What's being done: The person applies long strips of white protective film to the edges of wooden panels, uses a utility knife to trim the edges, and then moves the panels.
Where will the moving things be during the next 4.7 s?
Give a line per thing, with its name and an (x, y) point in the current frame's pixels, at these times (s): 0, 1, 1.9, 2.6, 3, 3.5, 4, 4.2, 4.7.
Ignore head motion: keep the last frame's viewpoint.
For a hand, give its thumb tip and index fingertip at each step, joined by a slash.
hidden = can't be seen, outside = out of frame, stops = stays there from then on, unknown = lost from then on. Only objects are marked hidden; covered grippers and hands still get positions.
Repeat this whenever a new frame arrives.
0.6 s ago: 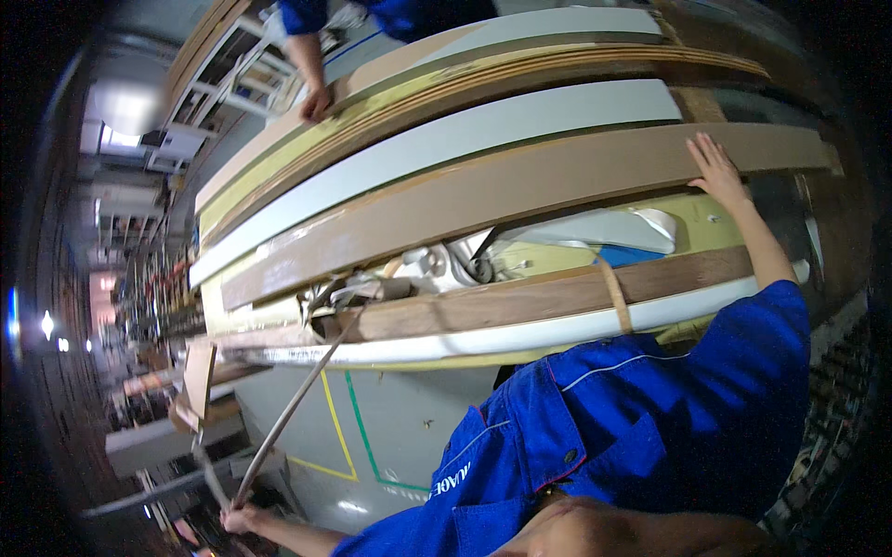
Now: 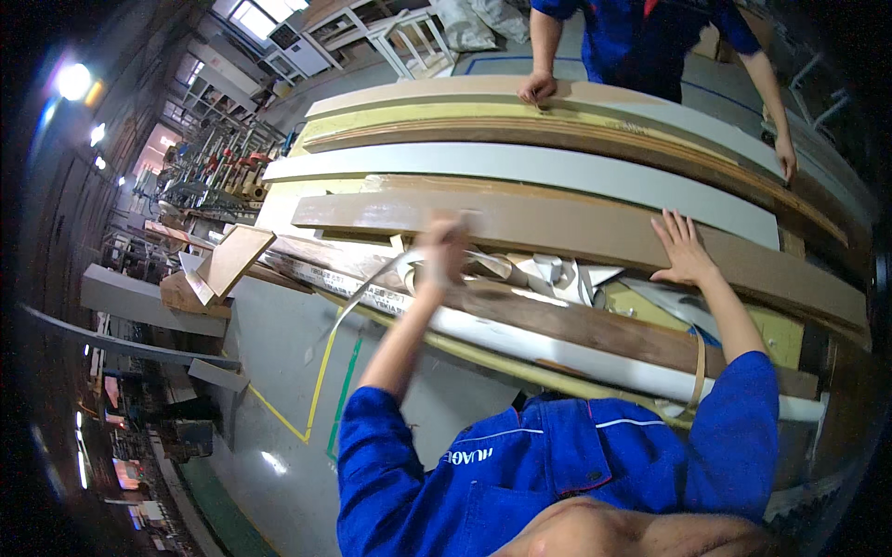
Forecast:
long white-faced wooden panel: (537, 166) (537, 166) (510, 182) (538, 190) (520, 193) (503, 210) (528, 218) (536, 235) (560, 231)
long narrow strip of trimmed film: (369, 283) (497, 236) (497, 236) (497, 236) (497, 236) (497, 236) hidden hidden hidden
left hand: (469, 219)/(468, 200) (464, 251)/(470, 198) (456, 183)/(461, 180) (416, 162)/(425, 160) (429, 168)/(438, 166) (391, 175)/(406, 173) (450, 193)/(467, 195) (475, 212)/(490, 214) (484, 225)/(492, 249)
right hand: (657, 279)/(658, 219) (629, 210)/(625, 167) (640, 210)/(623, 161) (644, 201)/(620, 136) (688, 235)/(669, 160) (708, 291)/(692, 225) (766, 328)/(759, 272) (782, 335)/(772, 281) (778, 321)/(772, 269)

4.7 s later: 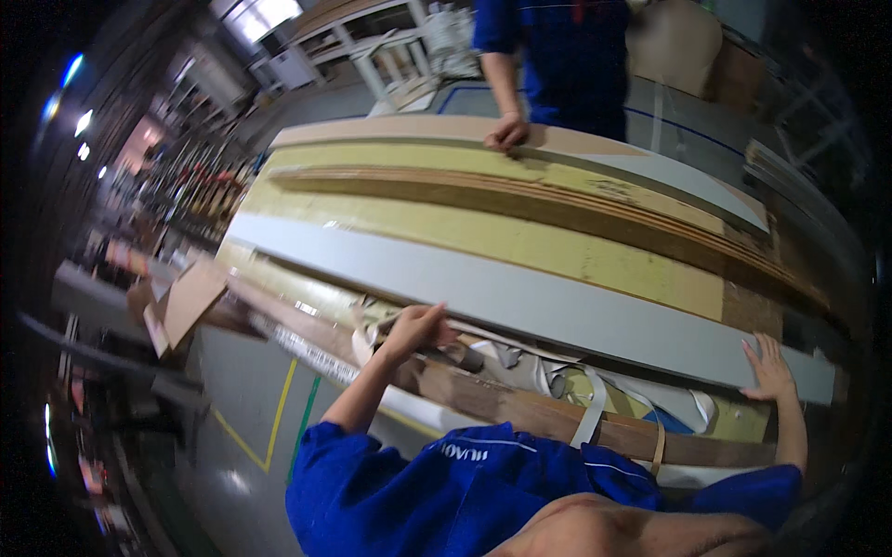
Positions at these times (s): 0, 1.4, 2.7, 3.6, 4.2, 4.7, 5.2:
long white-faced wooden panel: (523, 301) (385, 262) stops
slim dark utility knife blade: hidden (525, 136) (305, 301) (234, 230) (240, 230) (274, 239) (365, 272)
left hand: (439, 303)/(446, 328) (330, 330)/(331, 322) (291, 309)/(290, 308) (291, 310)/(280, 296) (291, 311)/(282, 298) (287, 308)/(281, 297) (316, 301)/(317, 290)
right hand: (746, 396)/(747, 345) (529, 127)/(530, 140) (315, 285)/(317, 285) (238, 227)/(236, 229) (246, 227)/(245, 229) (283, 238)/(275, 239) (379, 277)/(370, 272)

